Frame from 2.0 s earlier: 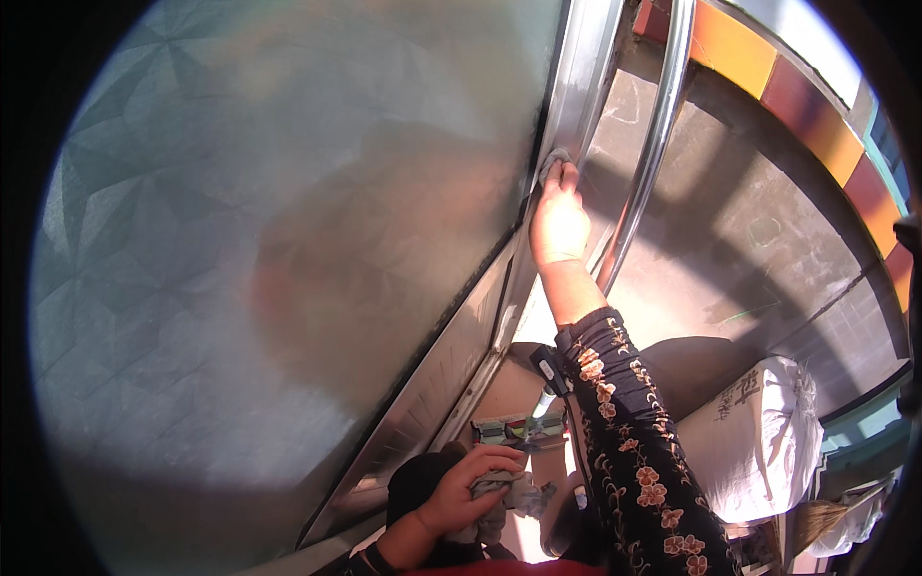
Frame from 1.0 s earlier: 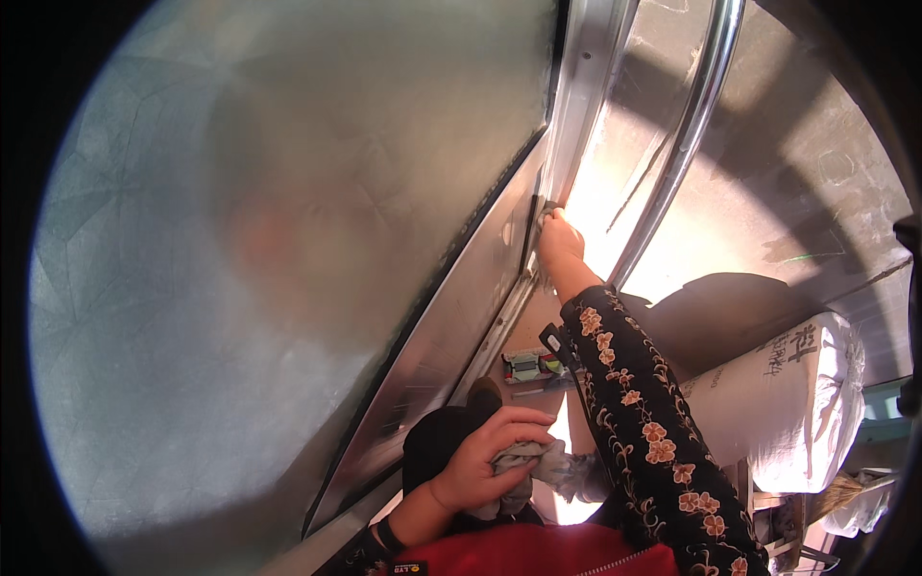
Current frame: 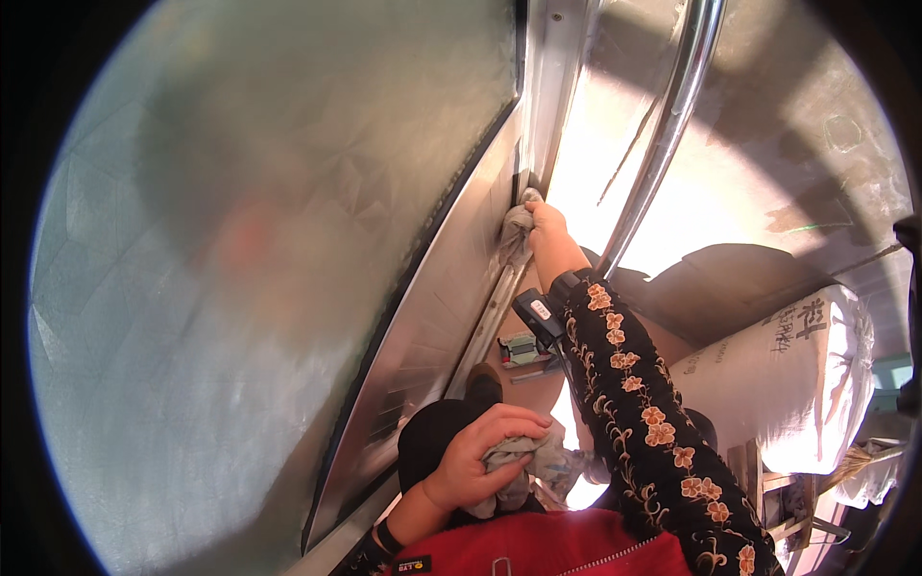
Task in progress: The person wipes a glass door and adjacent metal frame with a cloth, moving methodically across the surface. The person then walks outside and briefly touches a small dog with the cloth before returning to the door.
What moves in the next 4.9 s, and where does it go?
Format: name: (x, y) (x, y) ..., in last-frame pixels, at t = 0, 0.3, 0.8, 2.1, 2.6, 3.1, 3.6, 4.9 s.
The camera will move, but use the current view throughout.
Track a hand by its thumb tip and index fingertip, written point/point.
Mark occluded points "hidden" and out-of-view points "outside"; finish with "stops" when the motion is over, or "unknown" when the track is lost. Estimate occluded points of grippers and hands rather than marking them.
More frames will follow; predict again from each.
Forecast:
light grey cloth: (517, 225) (518, 210) (527, 164) (647, 248) (625, 257) (615, 255) (608, 258) (595, 2)
grey cloth with blue markings: (524, 462) (517, 459) (497, 427) (509, 275) (512, 274) (507, 276) stops
left hand: (524, 460)/(542, 435) (521, 454)/(536, 428) (501, 416)/(520, 393) (514, 262)/(532, 249) (515, 263)/(532, 250) (513, 264)/(529, 251) (513, 264)/(528, 250) (505, 268)/(523, 250)
right hand: (526, 201)/(526, 202) (538, 176)/(535, 176) (536, 147)/(540, 145) (672, 238)/(661, 228) (645, 244)/(641, 231) (627, 242)/(624, 228) (618, 242)/(615, 227) outside

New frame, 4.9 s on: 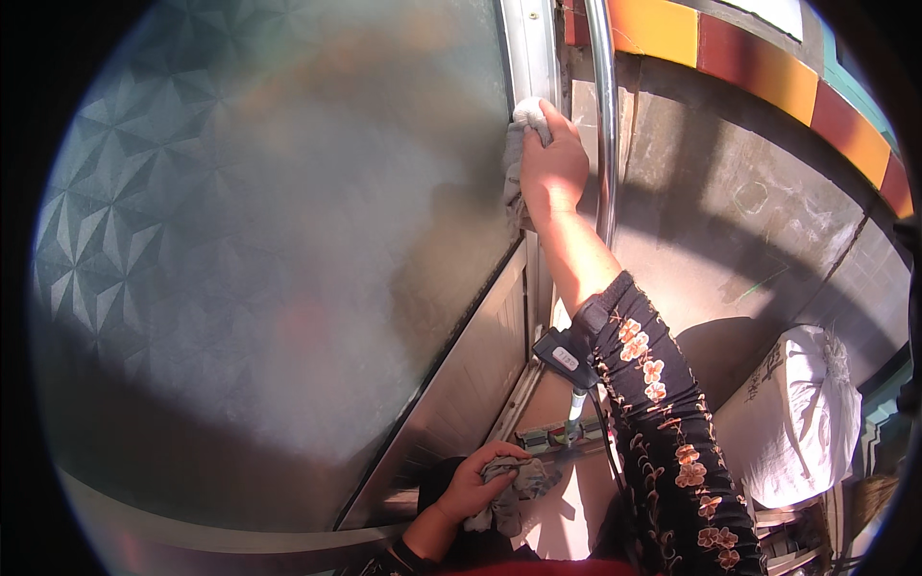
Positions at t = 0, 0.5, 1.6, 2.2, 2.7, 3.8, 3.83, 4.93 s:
light grey cloth: (520, 151) (524, 215) (512, 300) (522, 263) (524, 348) (530, 303) (530, 300) (541, 309)
grey cloth with blue markings: (513, 485) (515, 493) (514, 487) (514, 495) (515, 495) (534, 499) (537, 500) (551, 514)
left hand: (513, 475)/(524, 457) (514, 479)/(524, 460) (516, 477)/(526, 458) (512, 482)/(524, 465) (515, 479)/(525, 463) (529, 493)/(538, 473) (531, 495)/(539, 474) (541, 517)/(546, 496)
right hand: (528, 133)/(542, 106) (538, 196)/(539, 169) (520, 289)/(522, 262) (529, 248)/(532, 227) (524, 325)/(521, 310) (537, 295)/(535, 286) (539, 298)/(537, 289) (541, 329)/(546, 300)

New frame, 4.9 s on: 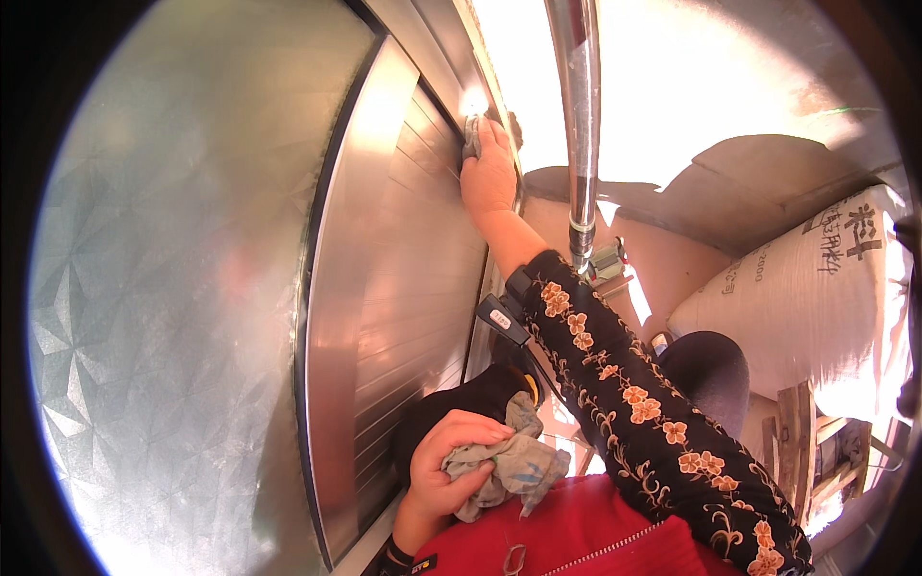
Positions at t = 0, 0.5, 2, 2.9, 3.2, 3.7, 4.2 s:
light grey cloth: (473, 130) (491, 193) (477, 295) (531, 324) (493, 325) (507, 297) (507, 292)
grey cloth with blue markings: (509, 464) (510, 479) (442, 473) (354, 470) (360, 477) stops
left hand: (494, 464)/(496, 437) (492, 488)/(495, 460) (432, 452)/(437, 427) (343, 448)/(346, 427) (347, 453)/(350, 431) (351, 453)/(354, 435) (355, 452)/(360, 431)
right hand: (477, 159)/(480, 117) (493, 211)/(492, 182) (472, 273)/(445, 260) (575, 308)/(563, 284) (527, 303)/(479, 247) (537, 259)/(504, 241) (546, 252)/(511, 224)

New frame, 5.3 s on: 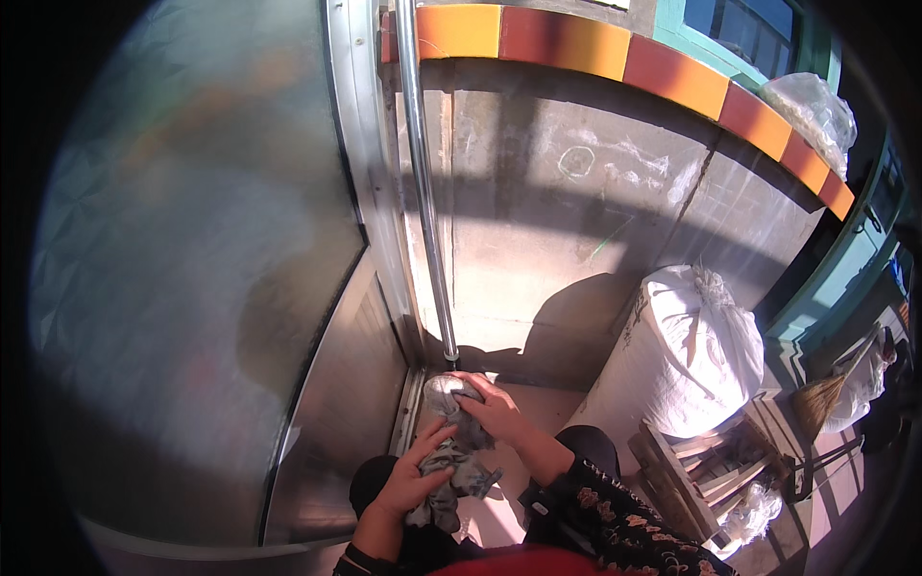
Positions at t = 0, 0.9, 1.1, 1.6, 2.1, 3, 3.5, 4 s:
light grey cloth: (452, 405) (589, 135) (540, 179) (558, 201) (516, 198) (581, 190) (572, 206) (549, 198)
grey cloth with blue markings: (454, 478) (440, 460) (442, 448) (450, 435) (450, 432) (442, 433) stops
left hand: (451, 476)/(455, 430) (437, 450)/(444, 420) (439, 439)/(446, 409) (445, 425)/(448, 398) (442, 421)/(444, 396) (438, 420)/(441, 394) (435, 417)/(438, 392) (431, 421)/(433, 394)
right hand: (461, 398)/(452, 375) (586, 142)/(594, 120) (553, 189)/(548, 165) (561, 202)/(558, 181) (530, 214)/(515, 194) (587, 214)/(582, 187) (582, 230)/(575, 207) (560, 220)/(549, 196)

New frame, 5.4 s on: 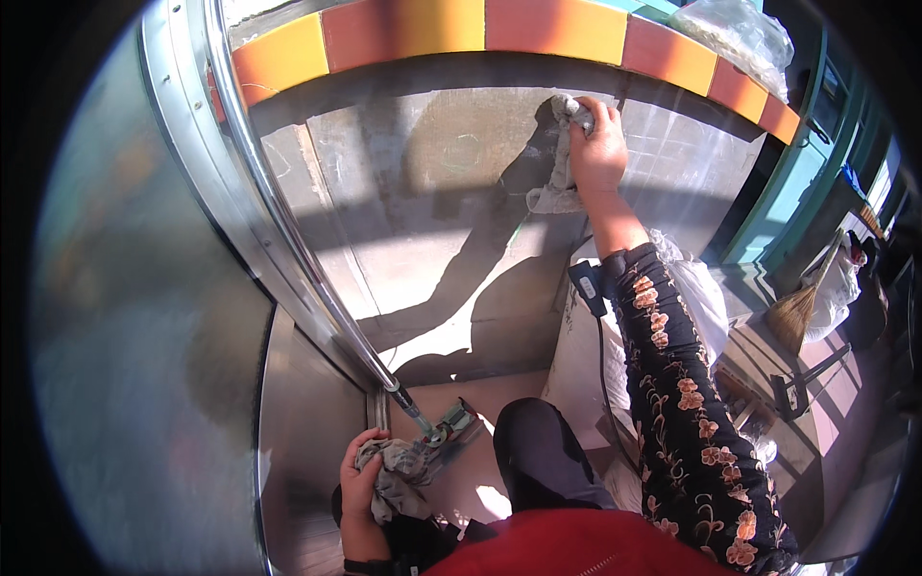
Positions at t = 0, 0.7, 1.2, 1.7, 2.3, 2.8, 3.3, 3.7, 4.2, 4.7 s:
light grey cloth: (563, 144) (580, 288) (581, 289) (580, 292) (582, 290) (582, 291) (590, 296) (580, 119) (590, 155) (573, 201)
grey cloth with blue markings: (396, 469) (401, 443) (413, 430) (410, 435) (410, 432) (408, 430) (413, 449) stops
left hand: (383, 458)/(377, 431) (381, 429)/(378, 408) (391, 427)/(390, 408) (386, 432)/(385, 413) (389, 429)/(391, 413) (388, 426)/(389, 410) (395, 433)/(394, 415) stops
right hand: (574, 122)/(580, 102) (591, 250)/(589, 243) (599, 252)/(595, 244) (598, 256)/(592, 250) (599, 255)/(588, 251) (598, 255)/(587, 250) (607, 258)/(598, 250) (576, 125)/(589, 101) (602, 129)/(612, 106) (582, 182)/(592, 166)

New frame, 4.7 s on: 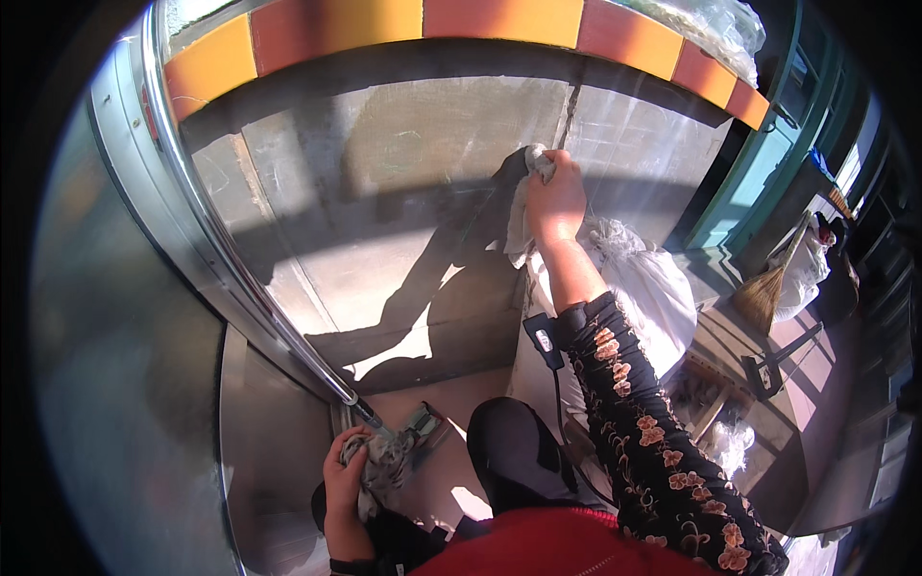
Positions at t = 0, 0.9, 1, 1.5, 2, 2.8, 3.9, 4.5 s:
light grey cloth: (527, 194) (497, 161) (470, 229) (480, 374) (510, 417) stops
grey cloth with blue markings: (375, 466) (378, 470) (382, 467) (403, 450) (406, 445) (407, 445) (405, 448) (403, 441)
right hand: (536, 174)/(547, 156) (496, 178)/(498, 155) (475, 218)/(475, 197) (480, 376)/(487, 353) (511, 396)/(507, 385) (504, 399)/(499, 385) (506, 395)/(500, 382) (508, 392)/(502, 381)

